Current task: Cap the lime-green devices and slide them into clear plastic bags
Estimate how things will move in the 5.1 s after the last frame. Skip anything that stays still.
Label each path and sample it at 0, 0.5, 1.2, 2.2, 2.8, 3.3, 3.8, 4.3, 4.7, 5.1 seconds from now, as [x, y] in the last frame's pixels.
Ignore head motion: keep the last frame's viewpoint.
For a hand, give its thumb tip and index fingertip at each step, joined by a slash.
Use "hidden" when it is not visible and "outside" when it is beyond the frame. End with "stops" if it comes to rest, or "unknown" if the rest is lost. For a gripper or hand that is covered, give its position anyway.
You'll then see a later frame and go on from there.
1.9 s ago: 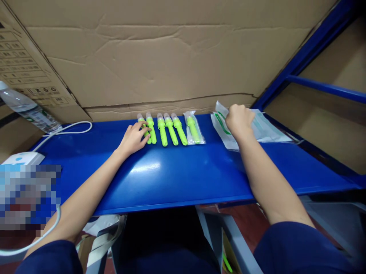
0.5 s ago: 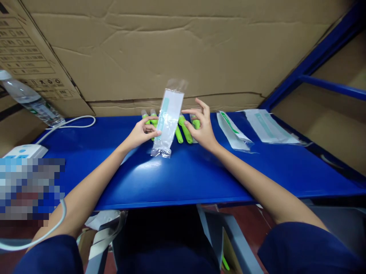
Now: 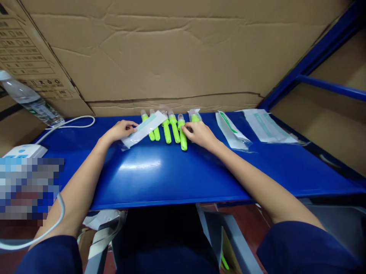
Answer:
clear plastic bag with printed insert: [143, 130] [132, 132] [132, 132] [129, 134] [129, 133] [129, 133] [129, 131] [138, 134] [137, 137] [136, 137]
lime-green device with clear cap: [182, 132] [176, 137] [170, 134] [180, 126] [179, 126] [175, 129] [170, 133] [164, 132] [162, 134] [159, 135]
left hand: [137, 130]/[139, 128] [148, 128]/[150, 123] [154, 135]/[157, 132] [156, 134]/[157, 131] [155, 132]/[157, 130] [158, 132]/[159, 129] [158, 134]/[159, 130] [160, 135]/[162, 130] [158, 143]/[157, 126] [155, 142]/[158, 130]
right hand: [183, 128]/[183, 132] [181, 137]/[175, 130] [177, 132]/[171, 125] [186, 127]/[186, 121] [186, 129]/[186, 121] [180, 134]/[180, 123] [180, 141]/[177, 129] [176, 136]/[176, 130] [181, 133]/[176, 128] [179, 137]/[174, 132]

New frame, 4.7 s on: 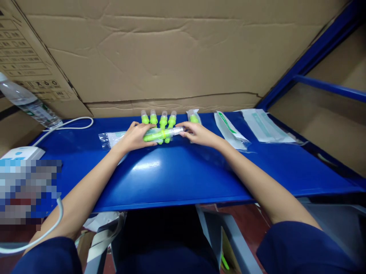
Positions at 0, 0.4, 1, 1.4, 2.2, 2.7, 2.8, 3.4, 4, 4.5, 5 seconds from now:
clear plastic bag with printed insert: [136, 138] [134, 138] [136, 137] [138, 139] [133, 139] [136, 145] [138, 147] [167, 160] [169, 163] stops
lime-green device with clear cap: [160, 135] [158, 136] [153, 138] [145, 141] [135, 140] [139, 144] [141, 145] [166, 156] [169, 159] stops
left hand: [157, 144]/[156, 127] [153, 142]/[156, 130] [158, 144]/[160, 131] [163, 146]/[164, 135] [162, 146]/[162, 132] [158, 130]/[154, 135] [158, 126]/[155, 134] [165, 128]/[164, 128] [164, 127]/[162, 125] [160, 125]/[158, 129] [163, 125]/[154, 120]
right hand: [180, 134]/[175, 129] [177, 138]/[173, 133] [171, 141]/[173, 138] [166, 145]/[169, 140] [166, 148]/[163, 145] [170, 136]/[164, 135] [171, 132]/[167, 130] [169, 125]/[169, 129] [167, 129]/[165, 124] [171, 126]/[171, 129] [166, 128]/[166, 129]

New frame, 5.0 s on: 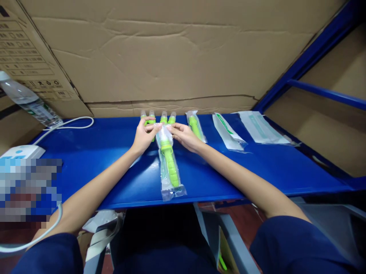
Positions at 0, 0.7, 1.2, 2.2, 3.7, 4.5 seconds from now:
clear plastic bag with printed insert: [169, 162] [163, 147] [163, 136] [169, 148] [169, 149] [175, 138]
lime-green device with clear cap: [169, 158] [164, 146] [165, 135] [170, 146] [170, 146] [177, 137]
left hand: [164, 126]/[154, 120] [161, 110]/[161, 123] [177, 108]/[168, 115] [166, 113]/[159, 125] [169, 117]/[162, 126] [153, 114]/[154, 126]
right hand: [166, 128]/[166, 129] [166, 116]/[169, 127] [181, 110]/[177, 124] [170, 116]/[170, 127] [171, 117]/[172, 129] [180, 116]/[185, 121]

